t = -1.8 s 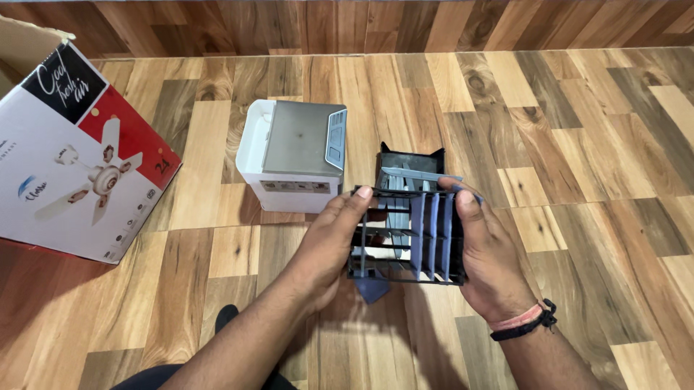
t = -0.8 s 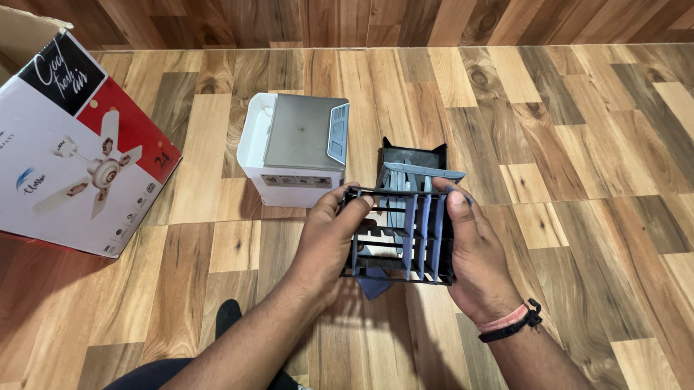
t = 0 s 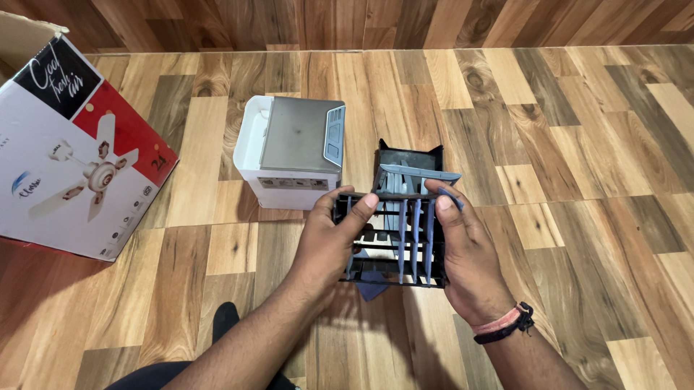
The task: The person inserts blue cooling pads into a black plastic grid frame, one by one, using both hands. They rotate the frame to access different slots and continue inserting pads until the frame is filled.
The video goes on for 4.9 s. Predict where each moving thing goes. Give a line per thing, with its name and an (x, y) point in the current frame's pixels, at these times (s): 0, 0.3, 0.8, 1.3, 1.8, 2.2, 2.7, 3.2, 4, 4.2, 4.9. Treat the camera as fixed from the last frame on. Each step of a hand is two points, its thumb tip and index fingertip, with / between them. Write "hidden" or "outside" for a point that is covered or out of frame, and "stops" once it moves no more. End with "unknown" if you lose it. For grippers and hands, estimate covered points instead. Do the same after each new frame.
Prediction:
black plastic grid frame: (393, 239) (393, 240) (390, 243) (391, 240) (401, 265) (410, 257) (403, 202) (393, 204) (389, 205) stops
blue cooling pad: (452, 198) (453, 199) (447, 202) (453, 202) (437, 212) (490, 191) (463, 208) (450, 209) (448, 210) stops
left hand: (371, 198)/(353, 191) (372, 206)/(350, 190) (370, 212)/(352, 193) (372, 200)/(350, 184) (388, 243)/(383, 221) (372, 251)/(374, 227) (358, 209)/(361, 182) (356, 217)/(351, 189) (355, 218)/(353, 189) (353, 215)/(349, 182) (348, 216)/(347, 185)
right hand: (447, 199)/(424, 187) (447, 201)/(426, 190) (442, 203)/(420, 191) (446, 199)/(420, 189) (426, 217)/(408, 199) (477, 180)/(461, 177) (437, 208)/(434, 194) (426, 210)/(431, 192) (423, 216)/(433, 192) (421, 216)/(433, 192) (415, 220)/(431, 191)

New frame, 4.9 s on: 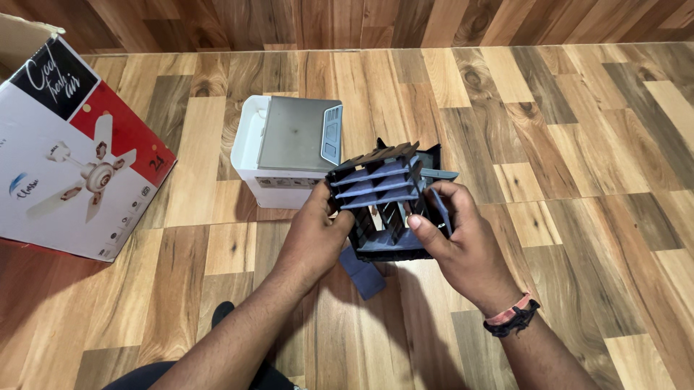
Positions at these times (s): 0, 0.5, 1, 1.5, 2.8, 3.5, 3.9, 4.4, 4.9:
black plastic grid frame: (385, 203) (389, 206) (378, 199) (368, 193) (371, 217) (369, 190) (379, 197) (391, 195) (387, 191)
blue cooling pad: (441, 210) (446, 209) (446, 207) (437, 210) (422, 219) (432, 210) (440, 203) (451, 200) (454, 205)
left hand: (347, 214)/(346, 184) (355, 215)/(347, 181) (350, 209)/(347, 175) (350, 213)/(352, 179) (343, 215)/(344, 222) (346, 219)/(334, 158) (354, 214)/(357, 190) (365, 216)/(360, 186) (350, 200)/(351, 178)
right hand: (413, 217)/(428, 189) (422, 210)/(424, 191) (420, 212)/(430, 188) (419, 208)/(420, 193) (415, 217)/(411, 243) (413, 214)/(415, 191) (425, 202)/(418, 197) (438, 197)/(429, 192) (436, 203)/(433, 190)

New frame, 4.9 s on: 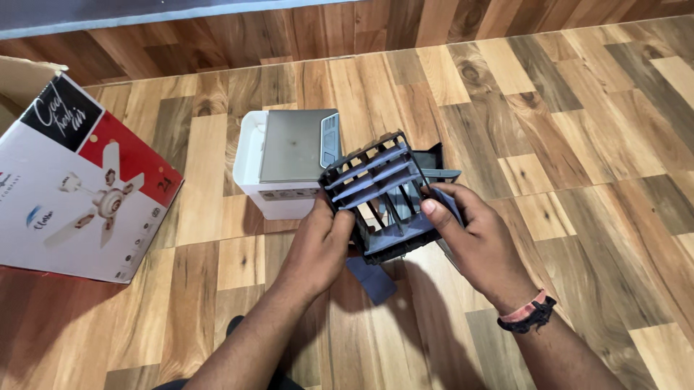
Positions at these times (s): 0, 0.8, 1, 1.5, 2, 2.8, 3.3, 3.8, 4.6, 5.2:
black plastic grid frame: (382, 197) (398, 183) (396, 182) (384, 185) (400, 199) (395, 187) (398, 188) (401, 192) (405, 194) (407, 196)
blue cooling pad: (448, 206) (464, 198) (461, 210) (509, 200) (481, 189) (477, 178) (453, 188) (420, 195) (408, 201) (411, 203)
left hand: (345, 208)/(346, 186) (373, 216)/(354, 175) (364, 210)/(347, 170) (342, 196)/(346, 179) (356, 214)/(365, 182) (356, 209)/(353, 176) (360, 210)/(355, 175) (364, 215)/(359, 178) (364, 215)/(360, 181) (366, 217)/(362, 182)
right hand: (429, 205)/(427, 192) (446, 189)/(435, 193) (442, 190)/(428, 190) (502, 193)/(484, 174) (492, 185)/(471, 167) (474, 191)/(479, 172) (463, 198)/(467, 181) (444, 210)/(442, 188) (434, 214)/(431, 200) (430, 212)/(430, 197)

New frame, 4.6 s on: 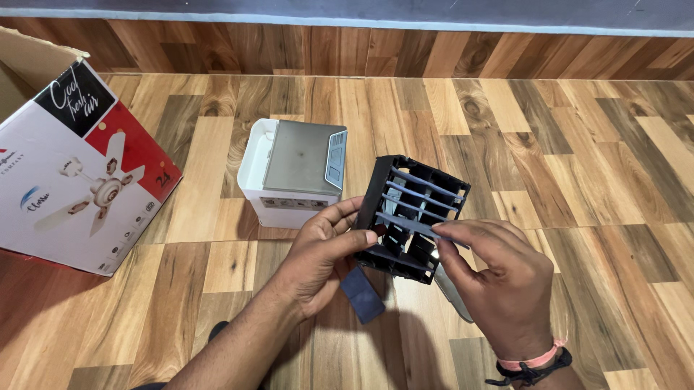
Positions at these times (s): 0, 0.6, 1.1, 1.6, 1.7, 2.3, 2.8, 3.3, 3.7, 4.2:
black plastic grid frame: (412, 219) (414, 220) (414, 216) (417, 226) (414, 225) (415, 226) (418, 244) (409, 243) (401, 245) (399, 242)
blue cooling pad: (418, 226) (420, 228) (411, 224) (415, 248) (411, 244) (413, 243) (418, 243) (414, 234) (404, 236) (405, 238)
left hand: (372, 236)/(368, 201) (374, 238)/(370, 202) (362, 238)/(375, 197) (385, 254)/(383, 201) (384, 250)/(379, 199) (387, 251)/(380, 201) (391, 241)/(384, 205) (380, 215)/(390, 224) (369, 212)/(386, 230) (379, 221)/(386, 224)
right hand: (441, 242)/(440, 228) (438, 240)/(439, 225) (440, 252)/(444, 198) (430, 261)/(436, 212) (444, 273)/(438, 198) (452, 253)/(455, 190) (459, 234)/(429, 209) (461, 218)/(414, 217) (460, 216)/(410, 220) (459, 217)/(407, 217)

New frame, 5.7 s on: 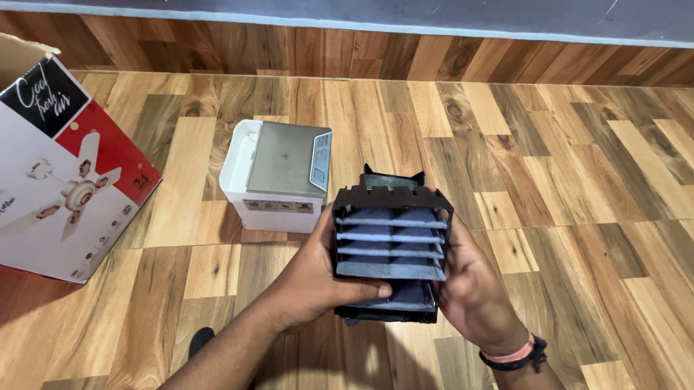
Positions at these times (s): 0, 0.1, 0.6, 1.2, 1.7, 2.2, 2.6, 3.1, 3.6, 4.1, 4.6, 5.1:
black plastic grid frame: (390, 255) (385, 253) (382, 254) (383, 257) (378, 246) (330, 246) (327, 265) (323, 273) (324, 229) (323, 226) (324, 230) (329, 233)
blue cooling pad: (390, 271) (385, 265) (382, 264) (383, 258) (379, 244) (331, 246) (330, 264) (330, 272) (323, 234) (324, 232) (327, 234) (329, 236)
left hand: (386, 291)/(361, 199) (380, 290)/(363, 203) (378, 288)/(363, 206) (377, 287)/(362, 207) (367, 251)/(351, 199) (307, 246)/(315, 212) (302, 272)/(309, 224) (292, 283)/(314, 230) (312, 248)/(310, 196) (310, 246)/(310, 196) (322, 260)/(309, 203) (311, 252)/(305, 203)
right hand: (462, 275)/(419, 199) (483, 255)/(420, 204) (450, 269)/(419, 207) (433, 265)/(411, 225) (422, 241)/(402, 207) (380, 242)/(366, 193) (379, 258)/(361, 209) (401, 268)/(377, 214) (379, 226)/(375, 176) (374, 238)/(386, 178) (375, 242)/(382, 184) (379, 237)/(384, 185)

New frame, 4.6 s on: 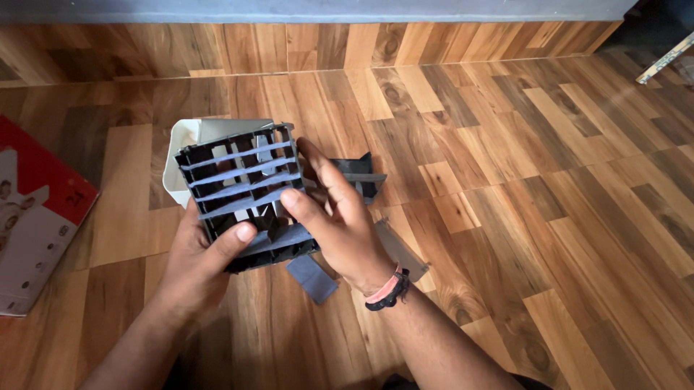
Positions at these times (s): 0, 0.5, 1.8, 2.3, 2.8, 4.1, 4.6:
black plastic grid frame: (246, 197) (252, 200) (233, 188) (242, 192) (276, 163) (259, 167) (267, 177)
blue cooling pad: (249, 202) (253, 203) (235, 193) (246, 195) (277, 165) (259, 170) (267, 180)
left hand: (247, 226)/(233, 176) (236, 221)/(231, 179) (251, 222)/(226, 175) (256, 230)/(226, 170) (216, 194)/(216, 156) (199, 169)/(207, 166) (199, 181)/(213, 171)
right hand: (292, 197)/(300, 146) (296, 192)/(301, 146) (250, 246)/(248, 176) (282, 212)/(277, 179) (306, 189)/(307, 150) (302, 172)/(287, 161) (318, 183)/(303, 161)

